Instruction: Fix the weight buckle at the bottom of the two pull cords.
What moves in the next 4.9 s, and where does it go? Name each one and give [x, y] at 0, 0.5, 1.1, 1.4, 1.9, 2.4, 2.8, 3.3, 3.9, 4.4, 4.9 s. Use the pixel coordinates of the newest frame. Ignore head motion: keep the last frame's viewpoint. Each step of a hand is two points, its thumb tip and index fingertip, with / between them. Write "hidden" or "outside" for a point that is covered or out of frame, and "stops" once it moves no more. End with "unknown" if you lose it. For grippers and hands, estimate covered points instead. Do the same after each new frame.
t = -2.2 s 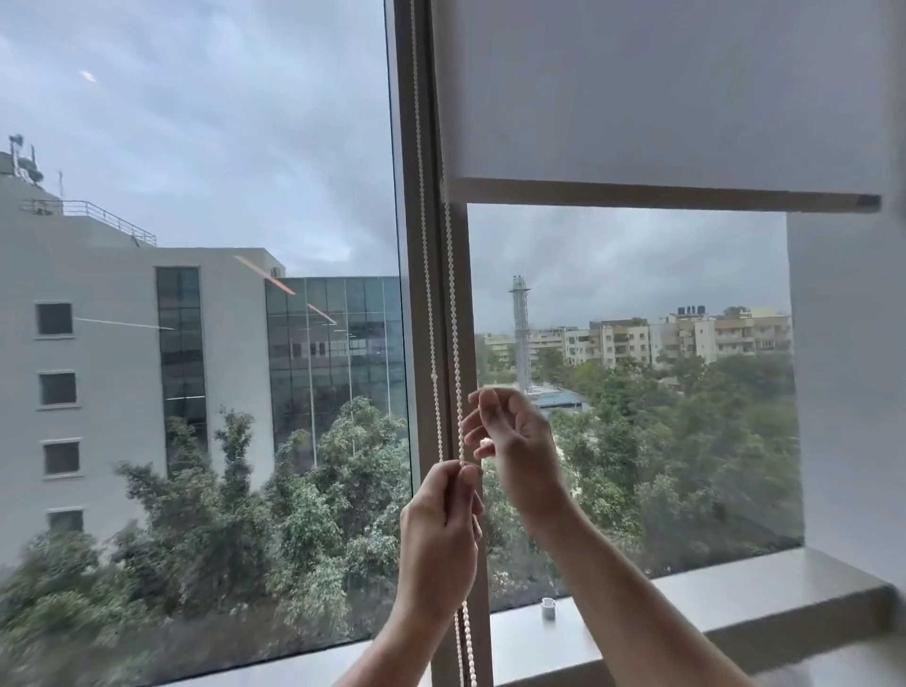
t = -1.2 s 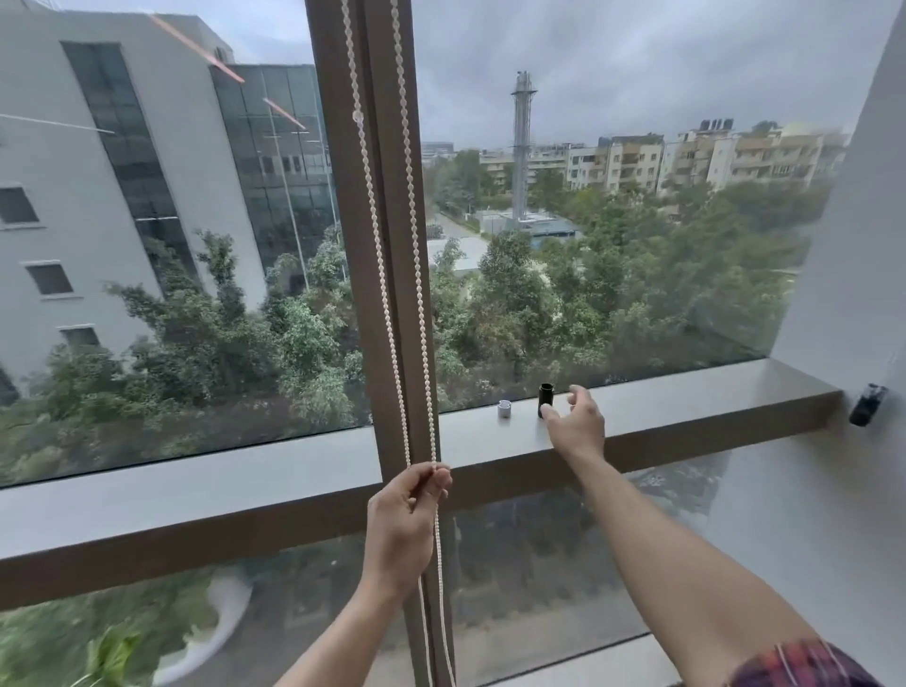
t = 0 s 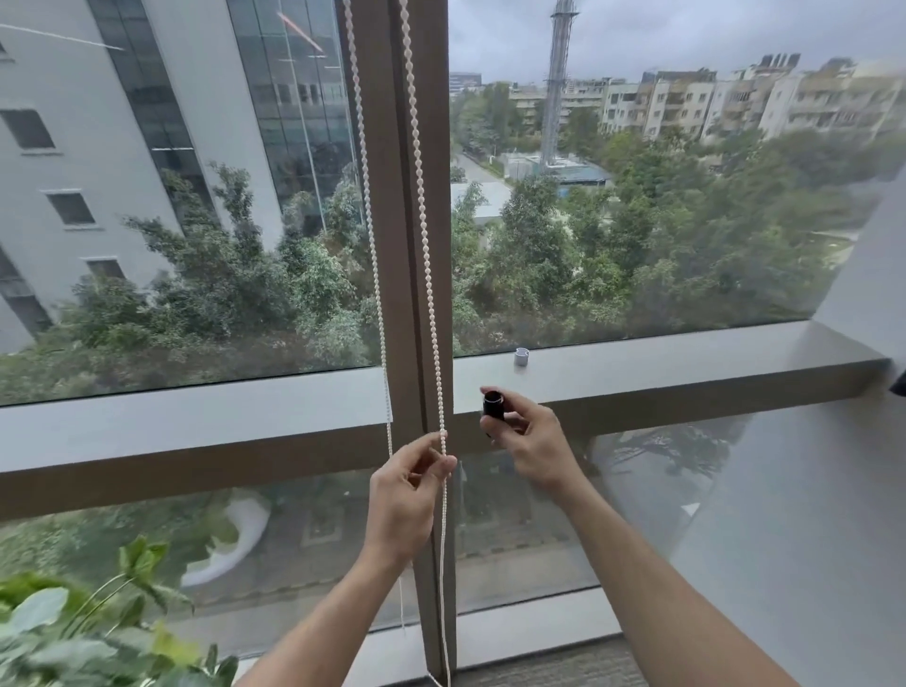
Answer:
white beaded pull cord loop: [435, 347] [434, 361] [430, 369] [429, 370] [410, 375] [408, 374] [391, 369] [398, 360] [412, 344] [407, 345] [407, 357]
black cylindrical cord weight: [493, 408] [445, 461] [437, 487] [432, 494] [415, 491] [396, 497] [387, 491] [394, 460] [416, 446] stops
small white buckle insert: [521, 357] [521, 357] [521, 357] [521, 357] [521, 357] [521, 357] [521, 357] [521, 357] [521, 357] [520, 360] [482, 388]
left hand: [452, 459]/[452, 433] [435, 474]/[429, 431] [430, 495]/[435, 447] [427, 501]/[434, 467] [431, 511]/[424, 460] [417, 522]/[410, 464] [408, 520]/[404, 462] [417, 480]/[409, 434] [436, 462]/[429, 418] [433, 462]/[425, 419] [438, 456]/[428, 411]
right hand: [481, 420]/[480, 391] [450, 468]/[437, 451] [445, 486]/[428, 477] [427, 488]/[415, 474] [424, 499]/[414, 474] [399, 510]/[397, 489] [390, 501]/[396, 486] [474, 415]/[478, 420] [514, 357]/[532, 343] [512, 361]/[525, 359] [463, 384]/[475, 380]

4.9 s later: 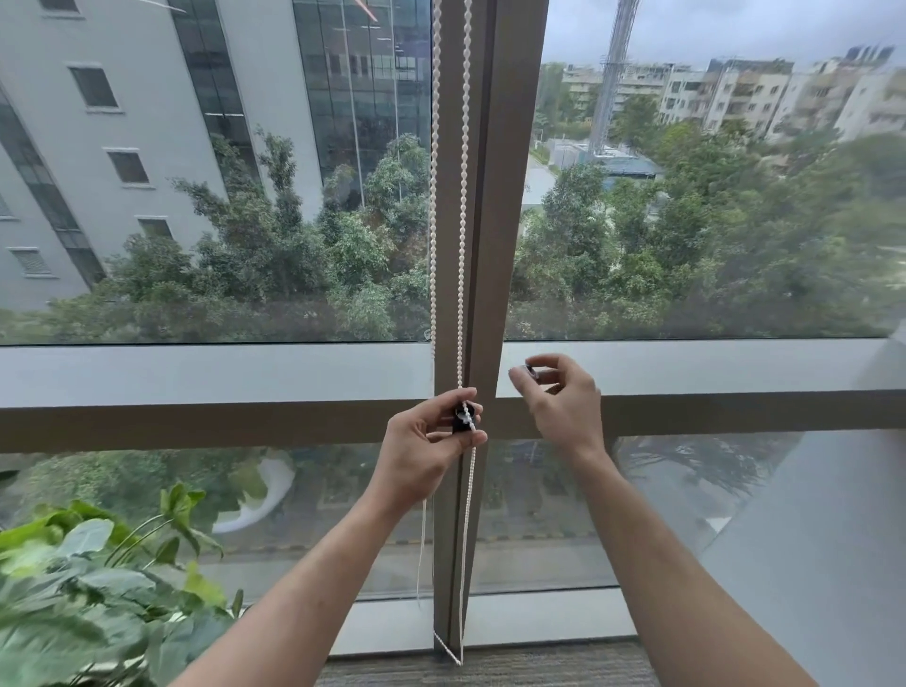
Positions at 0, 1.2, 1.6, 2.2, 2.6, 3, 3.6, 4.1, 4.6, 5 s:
white beaded pull cord loop: [460, 333] [463, 347] [468, 348] [455, 347] [460, 346] [457, 345] [458, 345] [455, 347] [465, 352] [467, 354]
black cylindrical cord weight: [463, 421] [464, 443] [465, 447] [460, 435] [458, 444] [455, 440] [451, 441] [447, 448] [455, 463] [454, 475]
small white buckle insert: [532, 373] [467, 423] [468, 433] [463, 416] [457, 416] [450, 408] [448, 407] [446, 419] [456, 439] [450, 468]
left hand: [483, 436]/[478, 390] [482, 440]/[483, 402] [483, 445]/[487, 407] [486, 445]/[489, 395] [483, 447]/[489, 416] [473, 440]/[480, 413] [468, 433]/[474, 397] [468, 444]/[474, 403] [474, 467]/[476, 411] [474, 485]/[483, 423]
right hand: [513, 367]/[525, 364] [452, 425]/[467, 404] [455, 430]/[470, 419] [480, 417]/[473, 392] [480, 415]/[467, 392] [472, 457]/[452, 386] [453, 468]/[452, 383] [456, 471]/[455, 394] [492, 418]/[464, 432] [459, 450]/[457, 439]

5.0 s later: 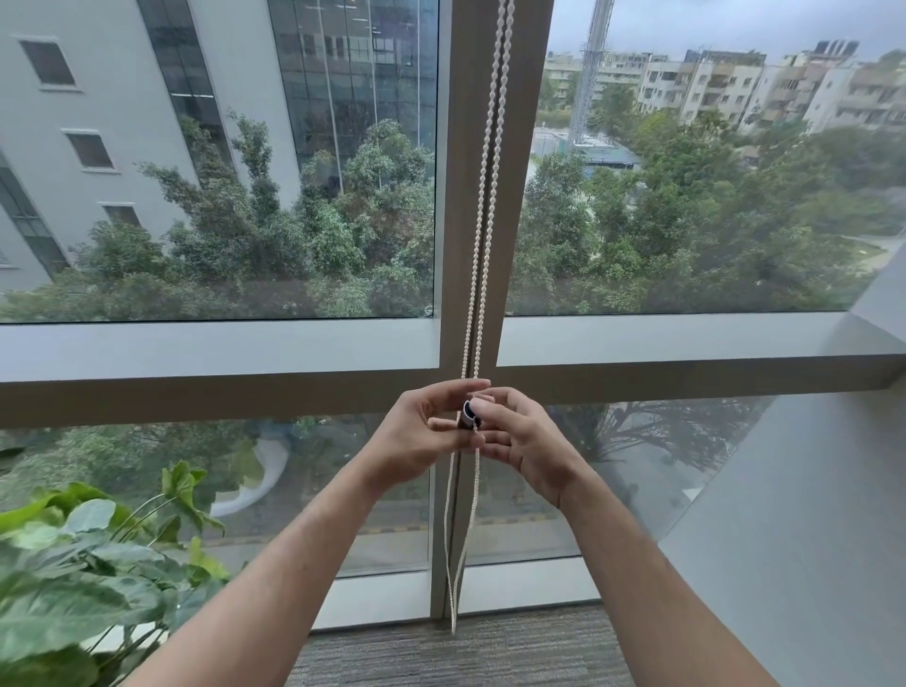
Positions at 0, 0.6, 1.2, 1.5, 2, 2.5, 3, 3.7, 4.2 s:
white beaded pull cord loop: [477, 319] [462, 348] [459, 396] [456, 428] [443, 464] [443, 506] [442, 530] [453, 531] [451, 497]
black cylindrical cord weight: [466, 429] [471, 470] [464, 535] [461, 575] [460, 625] [461, 636] [459, 660] [443, 674] [440, 645]
small white buckle insert: [469, 415] [471, 461] [455, 550] [452, 590] [450, 638] [451, 649] [448, 672] [444, 661] [442, 639]
left hand: [485, 437]/[492, 381] [464, 414]/[452, 399] [460, 508]/[461, 496] [452, 542]/[453, 532] [447, 575]/[446, 571] [448, 602]/[447, 598] [445, 617]/[442, 611] [447, 627]/[447, 622] [454, 619]/[452, 601]
right hand: [471, 405]/[466, 399] [466, 468]/[476, 447] [444, 558]/[462, 523] [440, 603]/[460, 563] [440, 650]/[457, 612] [442, 659]/[457, 623] [439, 681]/[464, 643] [440, 660]/[438, 669] [452, 646]/[451, 610]

